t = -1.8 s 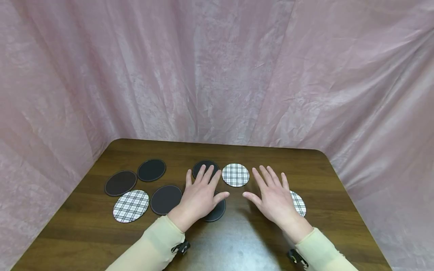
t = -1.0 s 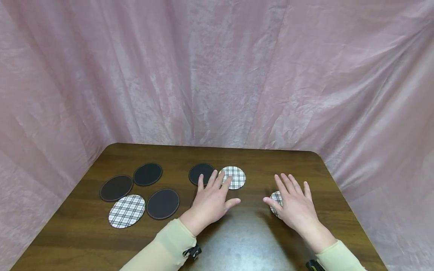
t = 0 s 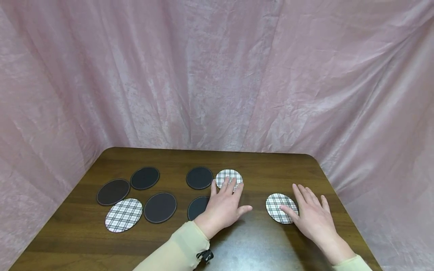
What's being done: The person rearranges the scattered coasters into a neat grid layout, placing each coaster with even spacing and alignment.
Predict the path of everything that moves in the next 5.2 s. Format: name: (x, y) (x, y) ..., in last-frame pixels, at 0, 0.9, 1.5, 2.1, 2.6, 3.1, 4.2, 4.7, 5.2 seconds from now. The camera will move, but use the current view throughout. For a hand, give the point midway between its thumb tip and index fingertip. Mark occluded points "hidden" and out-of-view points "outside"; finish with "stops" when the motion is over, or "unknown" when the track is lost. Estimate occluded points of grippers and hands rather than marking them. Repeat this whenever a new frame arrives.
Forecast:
white plaid round coaster: (281, 209) (281, 209) (281, 209) (281, 209) (281, 209) (282, 210) (271, 209) (260, 209) (255, 208)
left hand: (244, 194) (258, 198) (265, 204) (271, 207) (271, 209) (269, 209) (258, 208) (248, 208) (243, 207)
right hand: (285, 195) (294, 202) (293, 206) (292, 208) (290, 210) (287, 213) (275, 214) (265, 213) (259, 211)

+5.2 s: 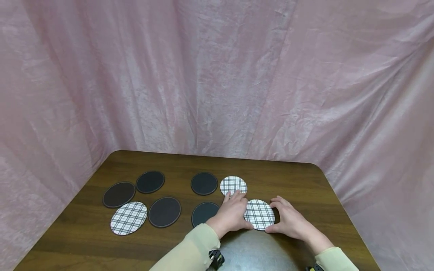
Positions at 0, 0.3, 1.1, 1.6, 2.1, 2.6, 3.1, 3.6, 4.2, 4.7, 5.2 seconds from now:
left hand: (247, 213) (245, 213) (245, 212) (234, 193) (228, 186) stops
right hand: (264, 219) (262, 217) (263, 215) (261, 193) (251, 186) (244, 186) (239, 187) (239, 190) (239, 190) (239, 188) (242, 188)

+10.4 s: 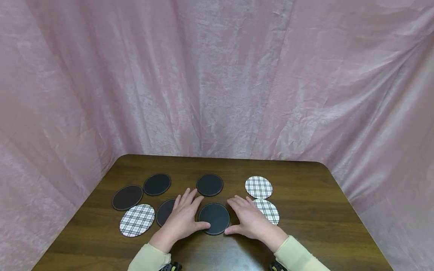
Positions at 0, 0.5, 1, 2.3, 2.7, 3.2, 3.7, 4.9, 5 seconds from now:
black round coaster: (214, 218) (214, 218) (214, 218) (214, 219) (214, 218) (217, 217) (224, 211) (232, 211) (232, 211)
left hand: (205, 210) (205, 216) (204, 219) (205, 221) (206, 220) (209, 218) (216, 213) (224, 214) (224, 214)
right hand: (225, 215) (222, 218) (221, 219) (220, 220) (220, 219) (222, 219) (229, 213) (238, 212) (238, 212)

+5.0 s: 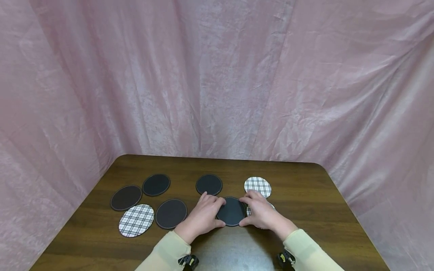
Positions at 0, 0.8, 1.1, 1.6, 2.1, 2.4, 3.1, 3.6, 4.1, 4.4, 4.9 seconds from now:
left hand: (223, 214) (224, 215) (224, 210) (213, 194) (203, 182) (202, 181) (200, 182) (199, 185) stops
right hand: (238, 212) (239, 213) (238, 206) (233, 191) (227, 187) (224, 185) (216, 184) (215, 187) stops

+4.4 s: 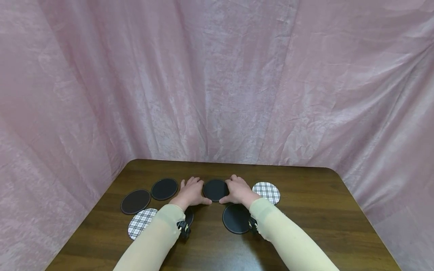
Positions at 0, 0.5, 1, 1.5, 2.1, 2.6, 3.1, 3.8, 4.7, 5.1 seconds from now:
black round coaster: (216, 190) (216, 189) (216, 190) (217, 188) (225, 187) (232, 187) (234, 189) (237, 190) stops
left hand: (206, 192) (208, 191) (207, 192) (207, 191) (215, 189) (223, 188) (226, 189) (229, 190) (229, 190) (224, 188)
right hand: (221, 192) (221, 192) (221, 192) (221, 188) (229, 187) (237, 187) (240, 188) (244, 189) (245, 189) (240, 188)

